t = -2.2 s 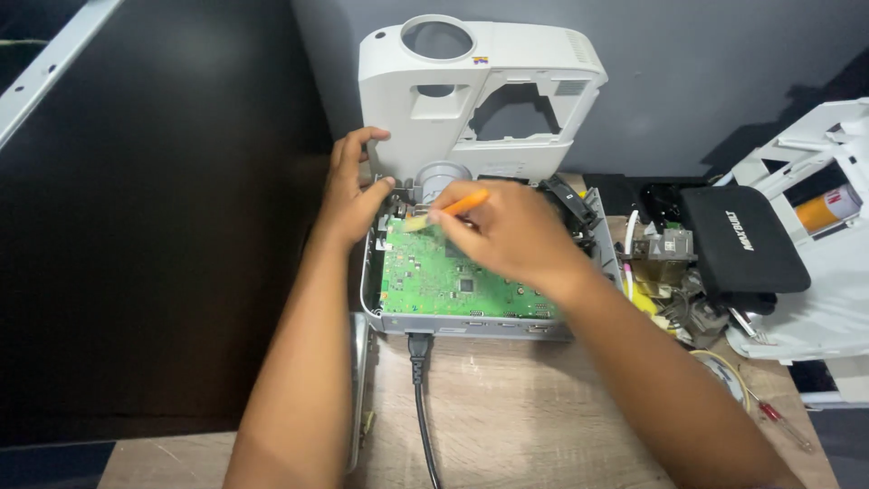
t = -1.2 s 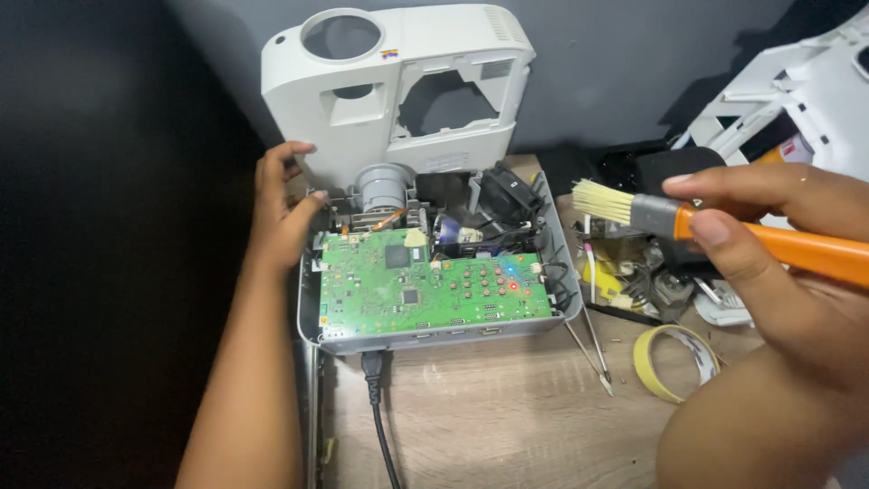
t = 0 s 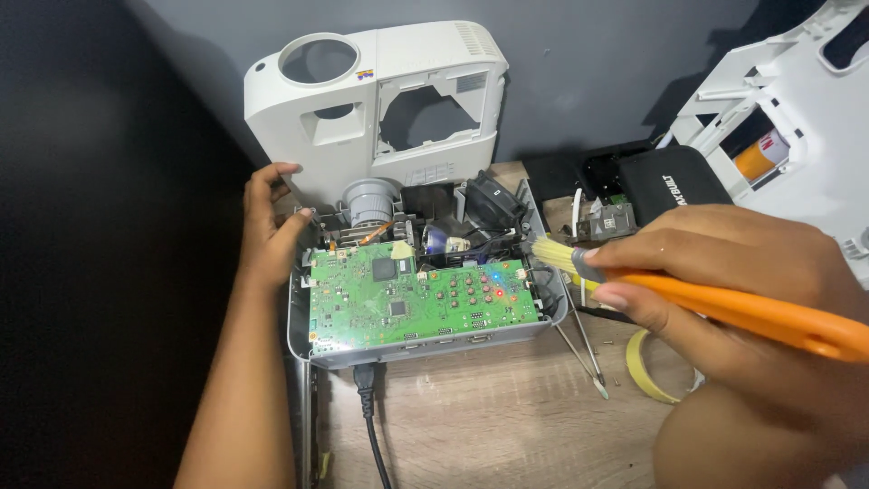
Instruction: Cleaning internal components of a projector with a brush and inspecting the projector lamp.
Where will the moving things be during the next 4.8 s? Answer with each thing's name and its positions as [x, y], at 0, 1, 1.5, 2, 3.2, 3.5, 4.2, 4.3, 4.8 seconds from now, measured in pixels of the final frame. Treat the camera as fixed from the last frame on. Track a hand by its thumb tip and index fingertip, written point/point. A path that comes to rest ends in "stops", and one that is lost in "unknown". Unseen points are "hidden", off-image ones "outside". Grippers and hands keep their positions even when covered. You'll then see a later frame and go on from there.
orange-handled paintbrush: [686, 295] [677, 284] [671, 285] [638, 276] [627, 271] [587, 271] [599, 293] stops
left hand: [303, 216]/[293, 172] [304, 216]/[293, 171] [305, 217]/[293, 172] [303, 216]/[292, 171] [285, 203]/[293, 171] stops
right hand: [603, 294]/[593, 266] [605, 286]/[589, 257] [600, 297]/[588, 265] [580, 291]/[562, 271] [583, 261]/[552, 265] [583, 272]/[518, 267] [578, 303]/[530, 273] [577, 305]/[529, 273] [573, 320]/[527, 272]

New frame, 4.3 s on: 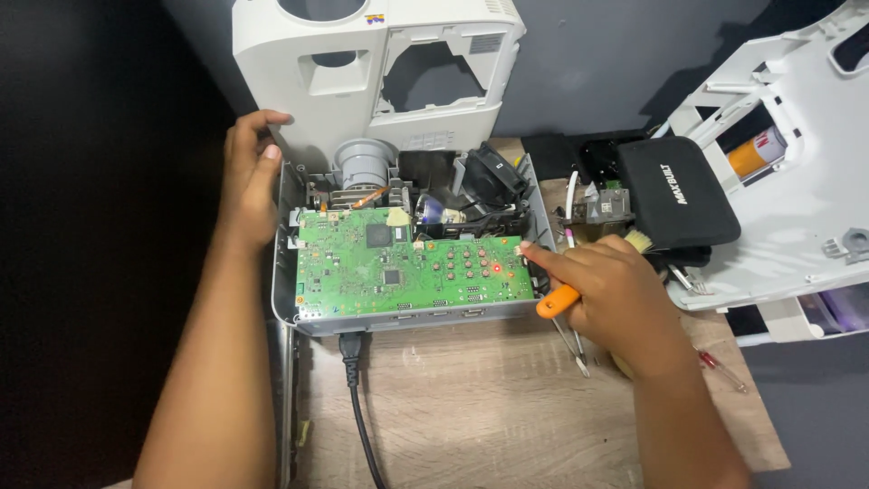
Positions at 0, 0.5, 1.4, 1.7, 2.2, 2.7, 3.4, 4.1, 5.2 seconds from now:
orange-handled paintbrush: [593, 274] [593, 281] [578, 377] hidden hidden hidden [604, 271] [624, 263] [652, 247]
right hand: [570, 286]/[527, 250] [564, 300]/[524, 249] [506, 389]/[501, 335] unknown

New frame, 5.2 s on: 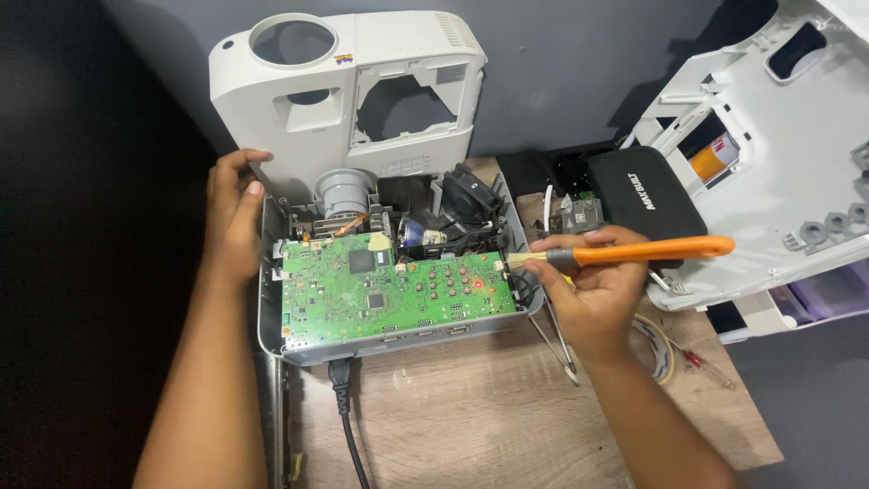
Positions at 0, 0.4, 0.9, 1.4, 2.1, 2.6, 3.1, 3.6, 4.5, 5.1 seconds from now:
orange-handled paintbrush: [611, 254] [601, 253] [597, 244] [595, 260] [598, 261] [592, 257] [590, 257] [589, 257] [585, 257] [602, 254]
right hand: [531, 260]/[592, 240] [525, 261]/[565, 243] [524, 259]/[563, 241] [522, 258]/[557, 248] [533, 253]/[564, 246] [533, 256]/[559, 245] [540, 253]/[562, 240] [537, 256]/[559, 242] [534, 255]/[558, 241] [534, 258]/[565, 236]

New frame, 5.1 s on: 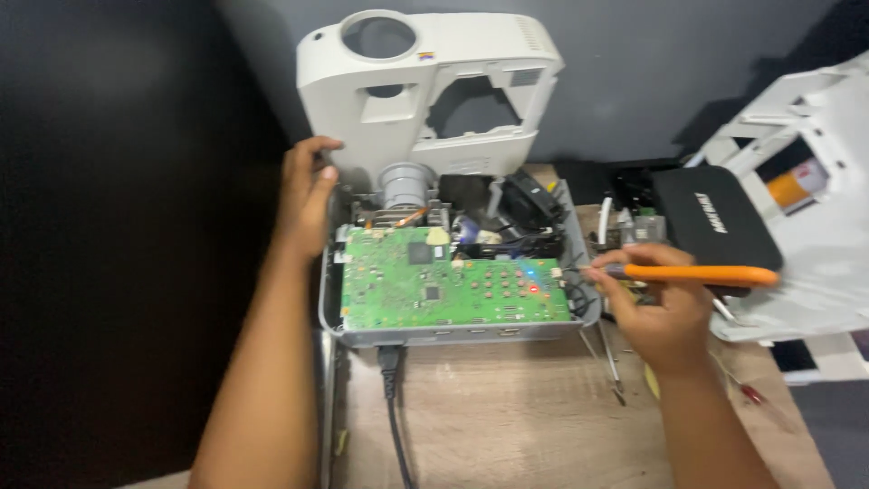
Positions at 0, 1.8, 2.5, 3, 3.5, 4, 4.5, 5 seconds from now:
orange-handled paintbrush: [672, 273] hidden hidden [635, 474] [625, 462] [618, 455] [613, 449] [485, 276]

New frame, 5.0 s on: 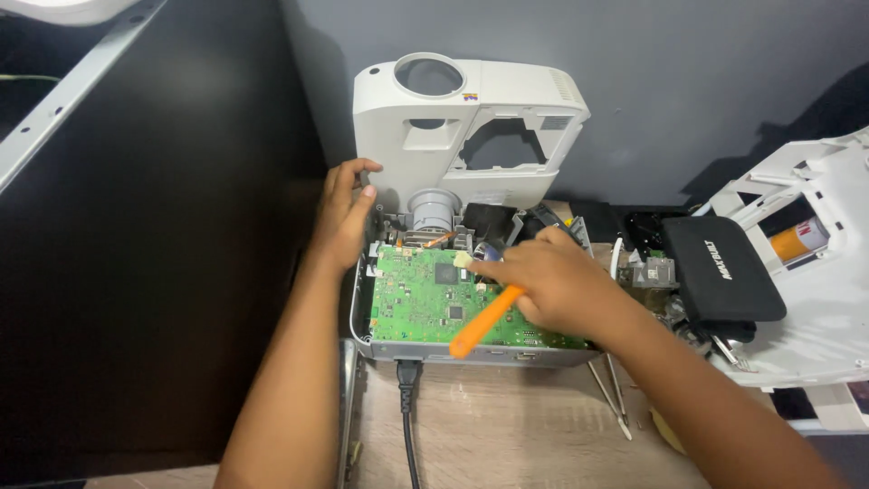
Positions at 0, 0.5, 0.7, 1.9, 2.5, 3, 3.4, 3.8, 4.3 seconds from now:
orange-handled paintbrush: [508, 297] [495, 292] [486, 295] [504, 276] [714, 324] [643, 364] [636, 368] stops
right hand: [516, 293]/[478, 269] [504, 283]/[463, 267] [500, 292]/[463, 270] [515, 276]/[475, 260] [667, 294]/[650, 280] [622, 327]/[608, 314] [615, 329]/[602, 319] stops

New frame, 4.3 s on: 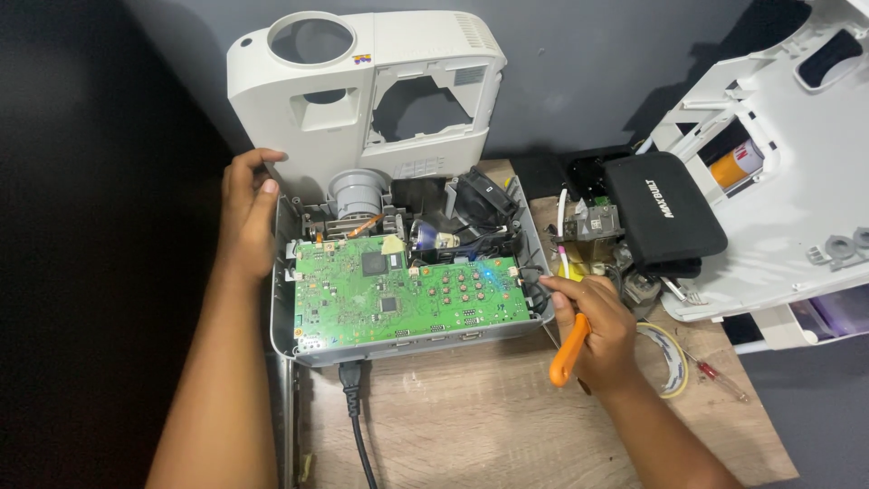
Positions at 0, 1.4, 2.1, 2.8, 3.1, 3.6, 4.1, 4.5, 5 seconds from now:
orange-handled paintbrush: [580, 327] [556, 372] [458, 358] [455, 353] stops
right hand: [558, 291]/[543, 282] [532, 331]/[518, 316] [425, 339]/[436, 292] stops

